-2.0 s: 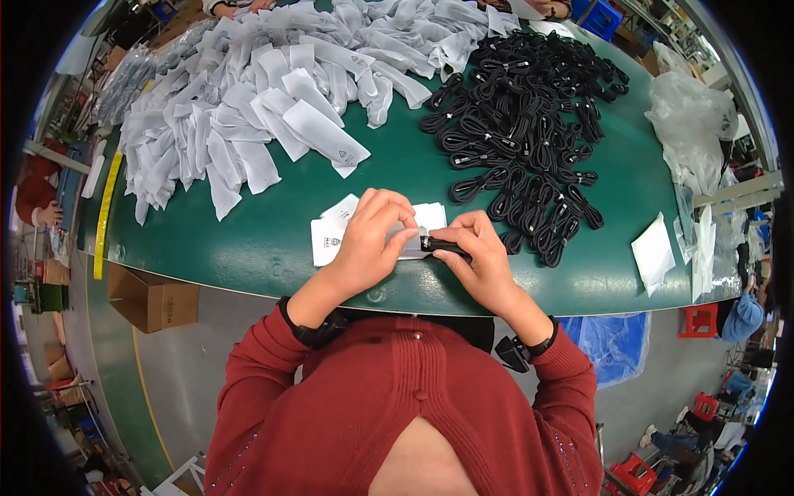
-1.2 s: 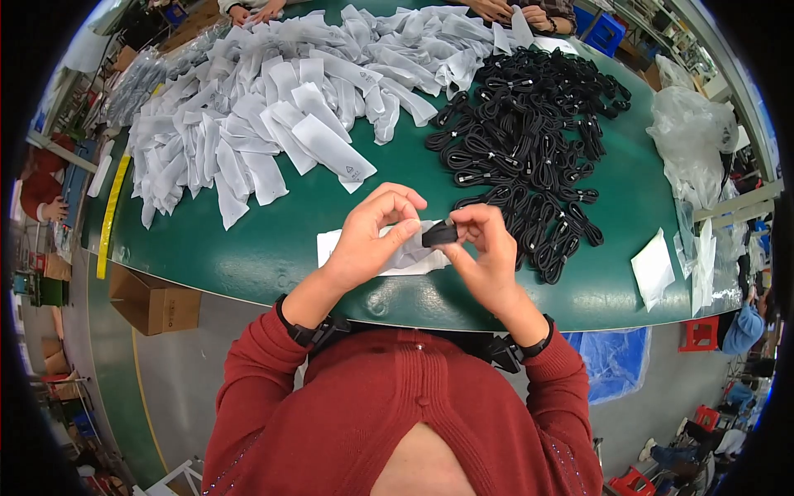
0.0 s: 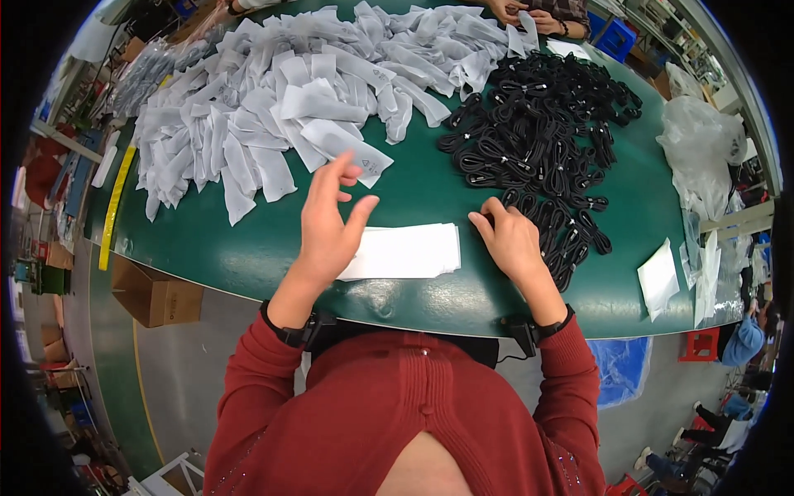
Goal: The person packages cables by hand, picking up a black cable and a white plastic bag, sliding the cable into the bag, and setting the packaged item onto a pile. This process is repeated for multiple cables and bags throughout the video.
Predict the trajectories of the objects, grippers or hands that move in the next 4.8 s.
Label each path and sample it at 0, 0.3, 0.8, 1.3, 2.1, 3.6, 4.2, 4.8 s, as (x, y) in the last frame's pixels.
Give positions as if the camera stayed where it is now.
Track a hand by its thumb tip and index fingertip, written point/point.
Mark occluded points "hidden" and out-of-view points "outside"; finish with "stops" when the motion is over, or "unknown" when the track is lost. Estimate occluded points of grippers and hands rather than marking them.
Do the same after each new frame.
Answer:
coiled black cable: (509, 203) (498, 226) (472, 248) (460, 260) (454, 277) hidden hidden hidden
white plastic bag: (399, 250) (399, 250) (399, 250) (381, 255) (412, 270) (310, 173) stops
coiled black cable: hidden hidden hidden hidden (521, 229) (492, 236) (449, 273) (414, 247)
white plastic bag: hidden hidden hidden hidden hidden (382, 253) (378, 237) (398, 244)
left hand: (355, 185)/(340, 148) (330, 169)/(293, 109) (404, 263)/(405, 239) (422, 261)/(418, 257) (423, 267)/(421, 264) (429, 267)/(426, 260) (421, 260)/(420, 257) (411, 240)/(404, 235)
right hand: (485, 219)/(489, 212) (502, 236)/(504, 220) (482, 263)/(481, 236) (470, 277)/(469, 249) (451, 277)/(446, 265) (510, 252)/(510, 237) (470, 283)/(467, 265) (437, 262)/(439, 214)

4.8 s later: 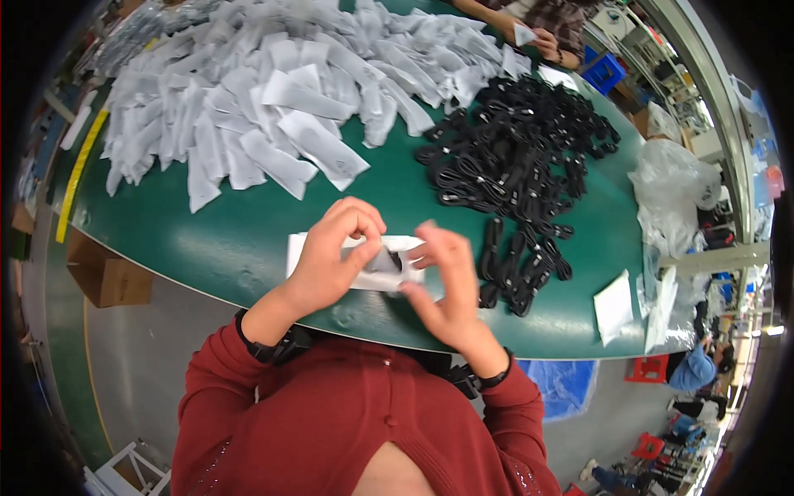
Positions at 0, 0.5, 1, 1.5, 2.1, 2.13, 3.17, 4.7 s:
white plastic bag: (377, 260) (289, 156) (244, 171) (244, 171) hidden hidden hidden hidden
coiled black cable: hidden hidden (497, 202) (434, 224) (449, 257) (448, 257) (466, 272) (466, 260)
left hand: (381, 249)/(375, 244) (278, 122)/(276, 108) (376, 301)/(402, 240) (340, 253)/(349, 193) (302, 175)/(319, 140) (303, 177)/(319, 142) (279, 134)/(304, 127) unknown
right hand: (405, 275)/(416, 227) (478, 178)/(485, 141) (492, 217)/(502, 199) (439, 241)/(444, 227) (451, 274)/(455, 258) (451, 275)/(456, 258) (458, 287)/(468, 274) (464, 276)/(467, 267)

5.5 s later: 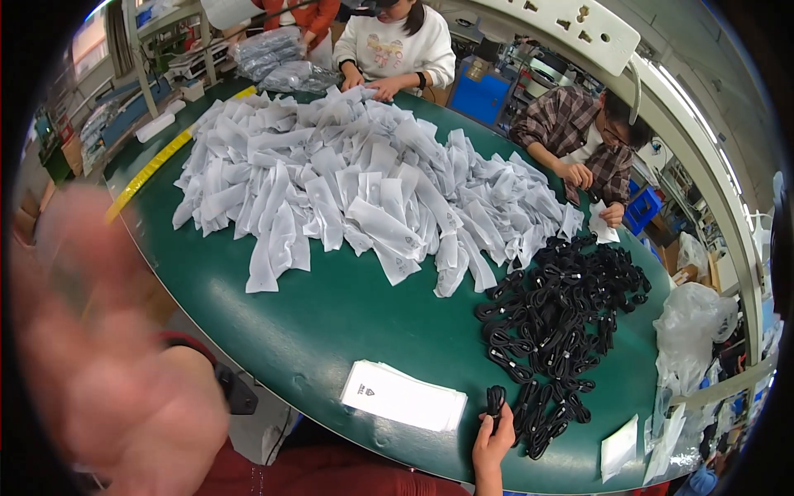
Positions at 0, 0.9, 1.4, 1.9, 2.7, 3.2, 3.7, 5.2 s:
coiled black cable: (495, 403) (493, 382) (476, 411) (456, 422) (462, 418) hidden hidden hidden
white plastic bag: (403, 397) (403, 397) (391, 393) (387, 392) (444, 412) (412, 315) (374, 333) (374, 333)
coiled black cable: hidden hidden (509, 366) (509, 366) (509, 366) (504, 359) (480, 392) (463, 391)
white plastic bag: hidden hidden hidden hidden hidden (411, 404) (390, 392) (439, 393)
right hand: (491, 418)/(500, 402) (495, 396)/(504, 370) (478, 428)/(486, 406) (466, 433)/(457, 418) (458, 418)/(470, 406) (512, 370)/(523, 355) (486, 409)/(491, 388) (450, 402)/(475, 386)

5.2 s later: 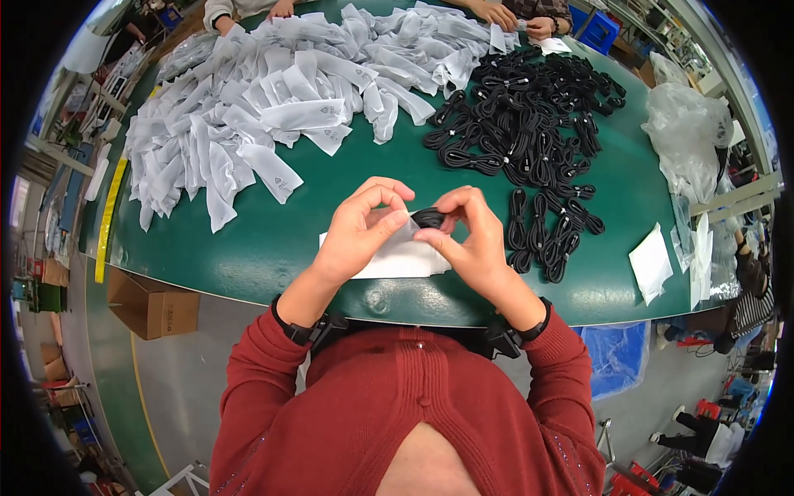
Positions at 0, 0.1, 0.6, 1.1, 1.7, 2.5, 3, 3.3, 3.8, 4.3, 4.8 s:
coiled black cable: (429, 218) (393, 202) hidden hidden hidden hidden hidden hidden hidden hidden hidden
white plastic bag: (397, 226) (382, 217) (313, 144) (298, 158) (298, 158) (298, 158) hidden hidden hidden hidden hidden
coiled black cable: (470, 161) (470, 161) (464, 167) (458, 215) (437, 265) (436, 268) hidden hidden hidden hidden hidden
white plastic bag: hidden hidden (387, 253) (366, 253) (358, 234) (403, 256) (318, 158) (301, 144) (284, 148) stops
coiled black cable: hidden hidden hidden (517, 221) (517, 221) (517, 221) (516, 205) (508, 225) (496, 216) (473, 244) (477, 246)
left hand: (399, 209)/(400, 205) (369, 177)/(376, 174) (280, 103)/(290, 101) (412, 255)/(415, 245) (412, 255)/(410, 251) (412, 249)/(407, 243) (288, 115)/(296, 116) (270, 120)/(276, 121) (382, 238)/(384, 219) (435, 274)/(432, 260) (429, 273)/(427, 262)
right hand: (421, 235)/(436, 207) (432, 213)/(444, 182) (480, 197)/(475, 172) (467, 229)/(467, 197) (459, 275)/(446, 251) (437, 273)/(436, 249) (502, 227)/(515, 214) (511, 247)/(517, 231) (511, 233)/(512, 217) (485, 259)/(485, 242) (479, 260)/(485, 246)

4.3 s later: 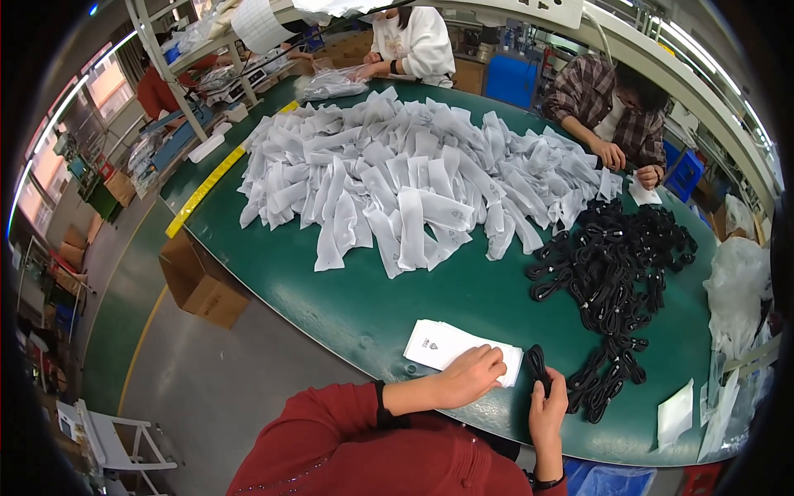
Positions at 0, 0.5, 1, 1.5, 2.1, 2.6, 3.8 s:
coiled black cable: (537, 368) (540, 371) (535, 377) (532, 372) (513, 378) (514, 373) hidden
white plastic bag: (453, 350) (456, 349) (452, 355) (457, 346) (455, 347) (491, 364) (437, 228)
coiled black cable: hidden hidden hidden (556, 285) (556, 285) (556, 285) (539, 344)
left hand: (497, 384)/(501, 372) (493, 382)/(496, 373) (492, 379)/(492, 376) (488, 369)/(488, 364) (485, 362)/(486, 360) (496, 356)/(496, 352) (491, 369)/(495, 363)
right hand: (541, 384)/(547, 370) (536, 383)/(546, 372) (533, 388)/(543, 377) (529, 384)/(541, 370) (517, 394)/(524, 377) (508, 378)/(517, 352) (541, 358)/(550, 331)

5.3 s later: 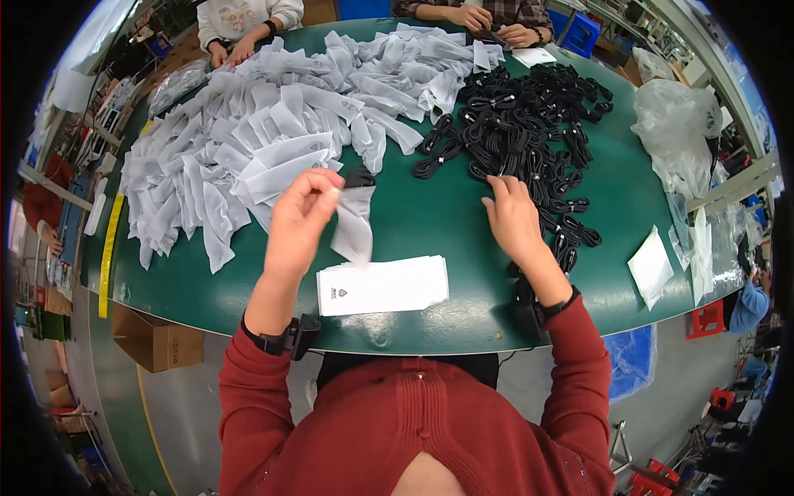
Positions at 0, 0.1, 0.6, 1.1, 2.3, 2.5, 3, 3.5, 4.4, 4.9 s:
coiled black cable: (359, 181) (359, 205) hidden hidden hidden hidden hidden hidden hidden hidden
white plastic bag: (354, 223) (344, 207) (298, 176) (312, 180) (312, 180) (312, 180) hidden hidden hidden hidden
coiled black cable: hidden hidden (477, 208) (470, 233) (439, 297) (438, 286) hidden hidden hidden hidden
white plastic bag: (382, 285) (382, 285) (382, 285) (364, 289) (413, 295) (417, 285) (345, 201) (312, 186) stops
coiled black cable: hidden hidden hidden (432, 160) (432, 160) (432, 160) (432, 169) (453, 201) (448, 300) (438, 296)
white plastic bag: hidden hidden hidden hidden hidden hidden (394, 284) (394, 284) (361, 273) (367, 254)
left hand: (329, 193)/(332, 195) (333, 187)/(337, 187) (272, 161)/(277, 157) (417, 294)/(415, 283) (409, 289)/(406, 282) (415, 291)/(409, 284) (319, 163)/(334, 160) (398, 283)/(399, 266) (414, 295)/(413, 290) (407, 292)/(404, 287)
right hand: (485, 201)/(488, 179) (491, 202)/(494, 181) (491, 227)/(485, 201) (474, 246)/(474, 217) (442, 308)/(436, 292) (442, 288)/(440, 269) (455, 173)/(444, 152) (467, 215)/(460, 190) (460, 303)/(448, 283) (453, 288)/(441, 296)

